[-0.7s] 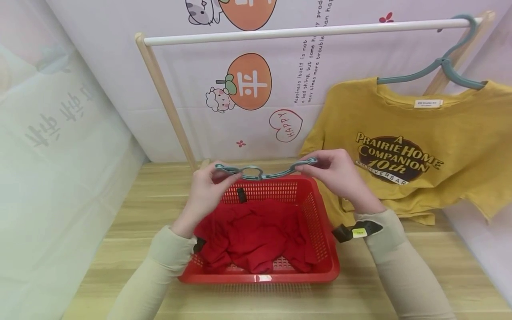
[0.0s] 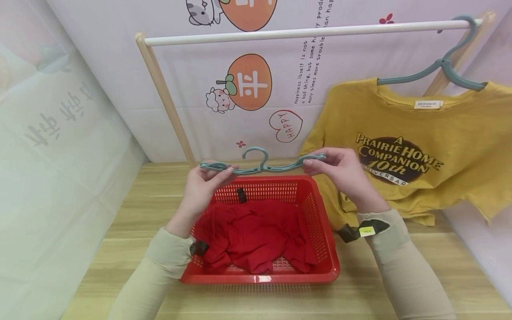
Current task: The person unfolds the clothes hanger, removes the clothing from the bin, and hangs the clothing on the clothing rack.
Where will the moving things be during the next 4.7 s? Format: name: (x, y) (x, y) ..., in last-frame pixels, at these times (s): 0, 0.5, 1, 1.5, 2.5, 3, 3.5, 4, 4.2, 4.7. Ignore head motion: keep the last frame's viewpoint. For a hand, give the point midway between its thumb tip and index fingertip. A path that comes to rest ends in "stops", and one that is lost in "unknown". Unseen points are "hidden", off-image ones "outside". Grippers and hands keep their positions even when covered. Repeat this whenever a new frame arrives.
teal folding clothes hanger: (262, 169) (260, 160) (257, 158) (263, 164) (253, 160) (257, 162) (242, 147) (237, 145) (239, 144) (244, 152)
left hand: (236, 169) (233, 167) (234, 167) (239, 169) (230, 168) (230, 169) (218, 162) (215, 159) (215, 159) (221, 163)
right hand: (311, 161) (306, 164) (300, 169) (293, 176) (317, 165) (316, 167) (331, 159) (330, 163) (329, 164) (315, 171)

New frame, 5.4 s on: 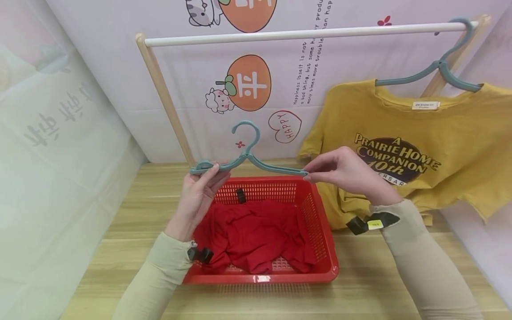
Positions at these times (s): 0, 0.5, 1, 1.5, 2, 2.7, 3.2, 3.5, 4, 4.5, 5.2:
teal folding clothes hanger: (246, 155) (250, 158) (250, 165) (256, 160) (266, 143) (269, 131) (272, 130) (275, 133) (282, 136) (291, 141) (297, 148)
left hand: (224, 166) (220, 170) (224, 178) (211, 168) (198, 162) (197, 160) (201, 160) (204, 162) (210, 164) (218, 168) (233, 171)
right hand: (310, 177) (314, 178) (316, 178) (321, 176) (333, 164) (333, 161) (335, 160) (336, 162) (327, 159) (299, 145) (303, 146)

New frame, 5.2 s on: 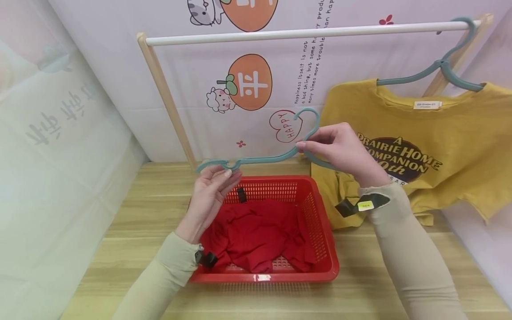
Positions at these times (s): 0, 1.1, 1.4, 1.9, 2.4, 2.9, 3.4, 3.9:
teal folding clothes hanger: (298, 148) (311, 151) (311, 151) (311, 152) stops
left hand: (234, 170) (234, 188) (236, 192) (236, 202) (245, 209) (258, 216) (247, 225) (247, 232)
right hand: (304, 145) (318, 149) (318, 150) stops

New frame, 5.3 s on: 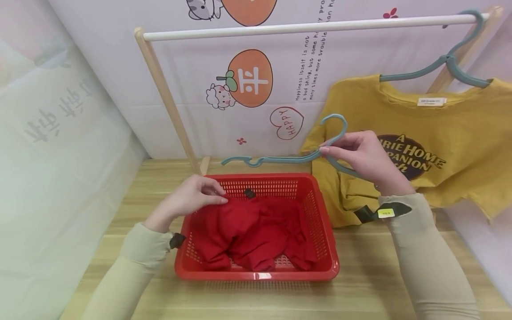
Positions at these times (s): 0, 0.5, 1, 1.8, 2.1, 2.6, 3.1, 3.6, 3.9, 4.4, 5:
teal folding clothes hanger: (321, 151) (322, 150) (333, 143) (342, 142) (336, 145) (328, 145) (314, 147) (296, 153) (289, 154) (288, 153) (285, 144)
red T-shirt: (253, 231) (249, 228) (245, 217) (242, 213) (242, 213) (245, 211) (246, 212) (250, 213) stops
left hand: (231, 199) (225, 189) (217, 165) (220, 156) (223, 159) (234, 156) (254, 159) (270, 160) (277, 160) (283, 161) (277, 156)
right hand: (328, 149) (330, 149) (341, 140) (349, 139) (344, 143) (337, 142) (322, 144) (303, 150) (298, 152) (296, 150) (297, 144)

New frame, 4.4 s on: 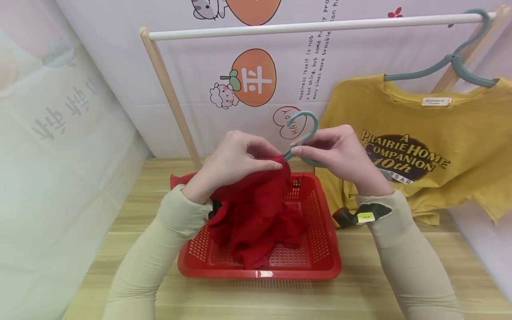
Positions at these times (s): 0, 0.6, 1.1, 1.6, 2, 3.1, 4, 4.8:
teal folding clothes hanger: (291, 152) (289, 143) (265, 123) (264, 128) (265, 129) (251, 131) (232, 140) (225, 141)
red T-shirt: (254, 212) (255, 210) (248, 197) (248, 199) (250, 199) (250, 201) (258, 192) (259, 194)
left hand: (286, 160) (280, 155) (258, 138) (256, 142) (258, 144) (245, 146) (228, 154) (221, 154)
right hand: (300, 149) (301, 144) (312, 158) (291, 167) (279, 170) (289, 169) (336, 148) (340, 143)

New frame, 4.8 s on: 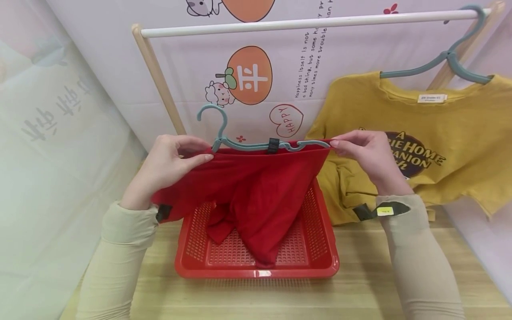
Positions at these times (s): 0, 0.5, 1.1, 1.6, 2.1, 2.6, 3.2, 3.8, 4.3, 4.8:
teal folding clothes hanger: (221, 140) (226, 138) (226, 133) (219, 136) (226, 137) (239, 137) (243, 135) (248, 137) (243, 131) (257, 121)
left hand: (216, 154) (221, 150) (221, 145) (215, 147) (223, 148) (235, 148) (239, 146) (245, 148) (239, 143) (233, 142)
right hand: (337, 141) (333, 139) (329, 135) (335, 133) (329, 136) (315, 137) (292, 138) (272, 142) (286, 145) (299, 139)

